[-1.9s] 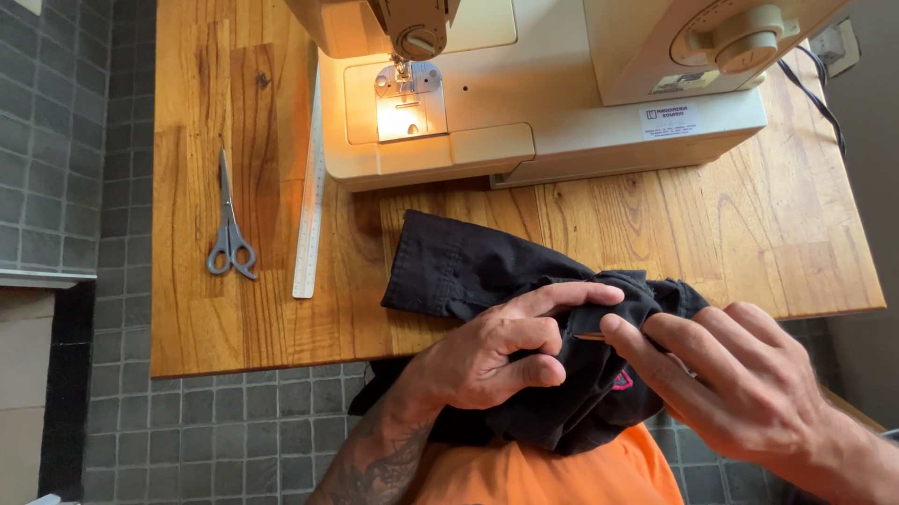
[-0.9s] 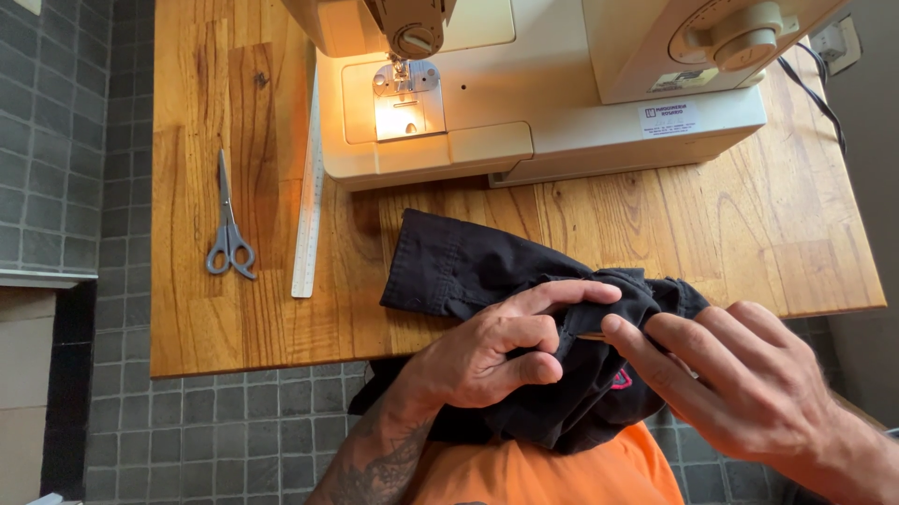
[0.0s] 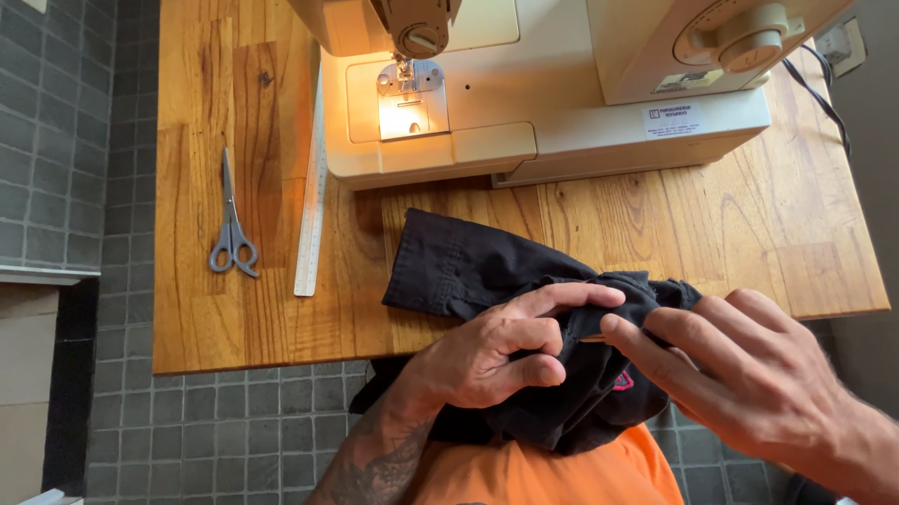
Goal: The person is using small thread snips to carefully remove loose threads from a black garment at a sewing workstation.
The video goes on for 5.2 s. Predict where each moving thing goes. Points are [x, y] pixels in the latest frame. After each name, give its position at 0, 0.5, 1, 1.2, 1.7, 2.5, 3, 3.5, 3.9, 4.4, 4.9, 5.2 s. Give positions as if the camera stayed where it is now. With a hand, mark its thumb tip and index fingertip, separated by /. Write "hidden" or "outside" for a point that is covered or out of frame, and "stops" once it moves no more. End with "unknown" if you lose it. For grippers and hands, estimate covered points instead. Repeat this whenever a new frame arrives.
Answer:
left hand: [554, 373]/[542, 377] [558, 375]/[536, 376] [556, 379]/[535, 377] [561, 381]/[540, 382] [560, 381]/[540, 381] [561, 382]/[540, 383] [562, 380]/[538, 380] [561, 380]/[540, 381] [562, 380]/[539, 381] [561, 381]/[540, 382] [564, 388]/[547, 390] [563, 391]/[545, 392]
right hand: [652, 346]/[616, 323] [651, 349]/[609, 319] [647, 349]/[614, 317] [644, 349]/[607, 317] [637, 348]/[600, 316] [657, 354]/[612, 318] [659, 353]/[615, 317] [657, 354]/[613, 318] [663, 354]/[621, 318] [655, 355]/[609, 322] [636, 355]/[608, 321] [633, 350]/[613, 321]

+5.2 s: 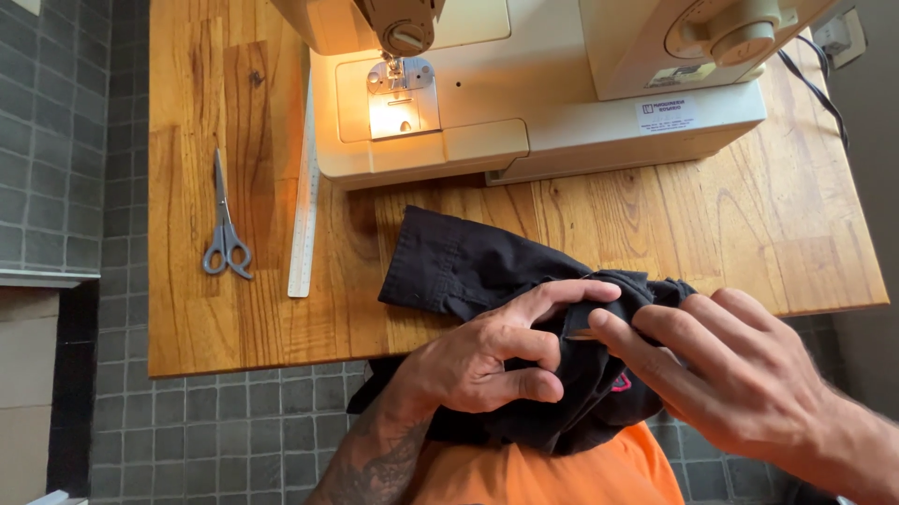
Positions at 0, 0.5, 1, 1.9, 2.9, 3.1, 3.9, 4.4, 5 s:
black garment with pink logo: [579, 365] [576, 364] [582, 361] [573, 356] [569, 356] [560, 342] stops
small blue thread snips: [586, 335] [580, 330] [641, 284] [668, 268] [645, 241] [654, 219] [615, 299] [615, 296] [606, 298]
left hand: [557, 391]/[540, 391] [555, 394]/[539, 392] [558, 377]/[537, 366] [549, 374]/[512, 391] [584, 330]/[562, 324] [574, 311]/[545, 305] [569, 325]/[527, 306] stops
right hand: [629, 349]/[608, 320] [630, 371]/[597, 318] [592, 301]/[585, 293] [610, 254]/[622, 261] [596, 216]/[594, 201] [655, 234]/[645, 182] [628, 321]/[627, 272] [632, 312]/[623, 269] [620, 316]/[618, 275]

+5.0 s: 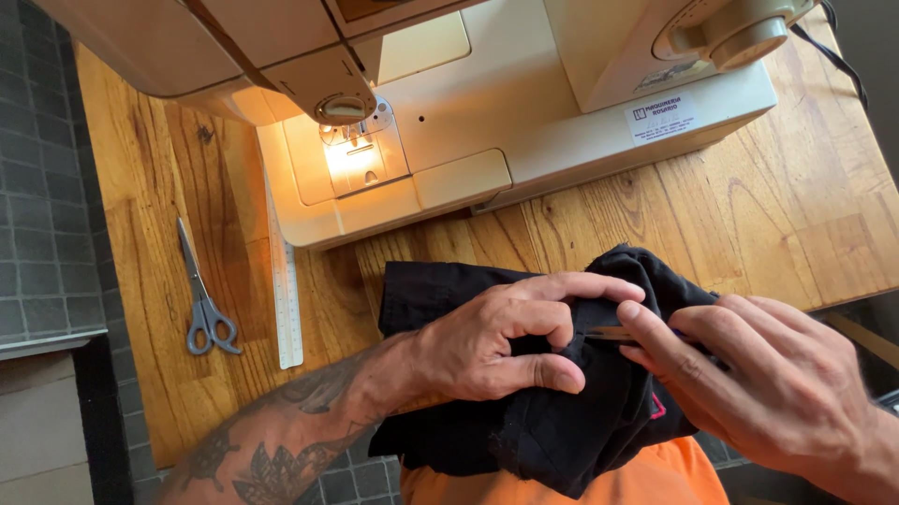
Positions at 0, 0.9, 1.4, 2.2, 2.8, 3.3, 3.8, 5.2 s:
black garment with pink logo: [583, 398] [579, 401] [578, 412] stops
left hand: [580, 382]/[536, 358] [578, 383]/[532, 359] [577, 392]/[531, 367] [573, 400]/[530, 376] [569, 409]/[535, 383] [566, 418]/[541, 390] [561, 420]/[539, 395] [552, 432]/[537, 401]
right hand: [636, 351]/[628, 309] [668, 361]/[631, 315] [644, 376]/[604, 321] [626, 368]/[590, 316] [623, 352]/[591, 317] [607, 352]/[595, 324] [627, 351]/[594, 317] [612, 352]/[592, 327]

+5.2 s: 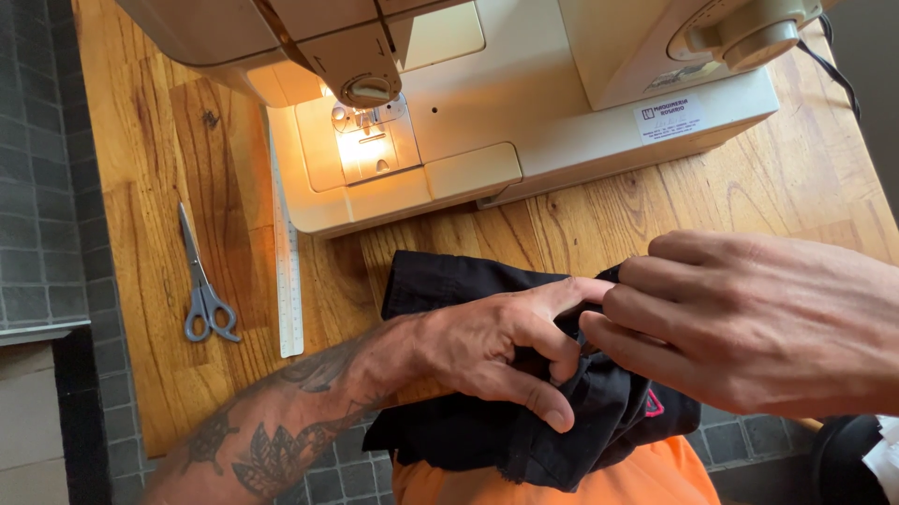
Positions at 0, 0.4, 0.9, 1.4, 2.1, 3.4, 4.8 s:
black garment with pink logo: [583, 410] [581, 406] [580, 407] [577, 406] [578, 407] [598, 392] [597, 394]
small blue thread snips: hidden hidden hidden hidden hidden [725, 285] [686, 279]
left hand: [561, 423]/[545, 394] [562, 422]/[542, 397] [560, 426]/[543, 397] [556, 427]/[540, 400] [555, 428]/[542, 401] [634, 332]/[576, 340] [604, 367]/[557, 352]
right hand: [621, 346]/[600, 321] [634, 352]/[609, 323] [644, 357]/[605, 324] [614, 368]/[618, 342] [621, 352]/[595, 320] [659, 283]/[675, 292] [696, 306]/[686, 246]

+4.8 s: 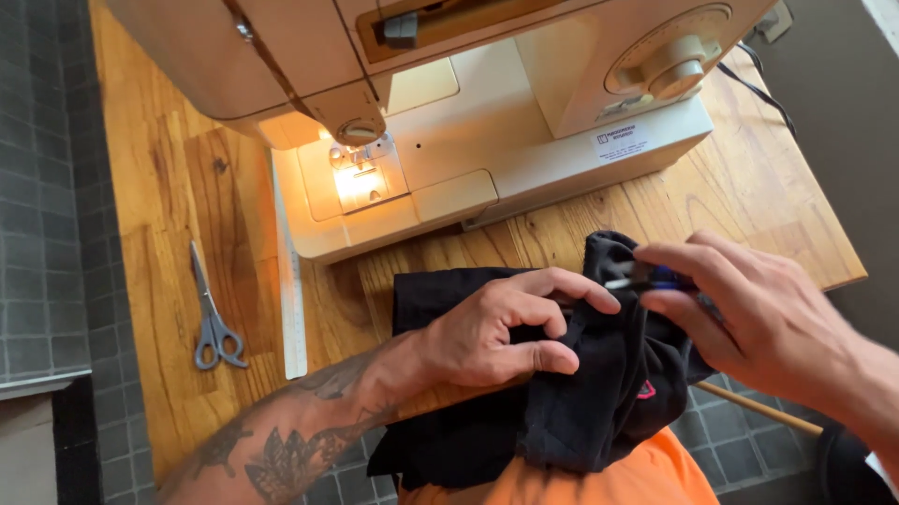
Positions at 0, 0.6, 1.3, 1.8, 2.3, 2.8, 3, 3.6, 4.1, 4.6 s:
black garment with pink logo: [573, 389] [570, 368] stops
small blue thread snips: [649, 282] [609, 310] [603, 321] [603, 317] [600, 320] [603, 327] stops
left hand: [576, 362]/[536, 354] [564, 343]/[534, 344] [565, 355]/[534, 356] [562, 355]/[534, 354] [559, 358]/[534, 358] [556, 359]/[531, 360] [558, 356]/[532, 359] [555, 363]/[537, 369] stops
right hand: [660, 305]/[646, 253] [639, 320]/[615, 280] [649, 323]/[599, 295] [651, 317]/[596, 285] [644, 317]/[587, 286] [650, 326]/[599, 299] stops

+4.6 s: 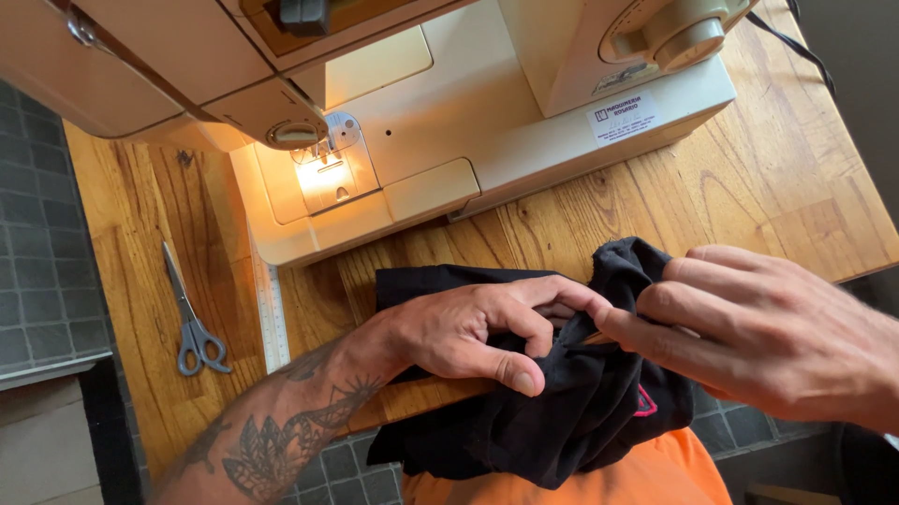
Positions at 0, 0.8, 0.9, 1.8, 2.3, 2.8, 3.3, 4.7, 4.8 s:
small blue thread snips: [598, 338] [591, 336] [590, 335] [590, 334] [591, 340] [590, 336] [627, 279] [740, 342] [689, 284]
left hand: [534, 385]/[516, 380] [536, 383]/[516, 375] [534, 382]/[515, 375] [534, 386]/[512, 375] [532, 387]/[511, 378] [528, 391]/[507, 378] [548, 364]/[518, 358] [547, 343]/[546, 359] [539, 356]/[536, 372]
right hand: [655, 336]/[596, 307] [649, 344]/[592, 305] [646, 349]/[590, 305] [648, 353]/[594, 305] [648, 345]/[594, 311] [656, 344]/[597, 307] [583, 295]/[583, 294] [678, 293]/[680, 297] [635, 260]/[635, 273]

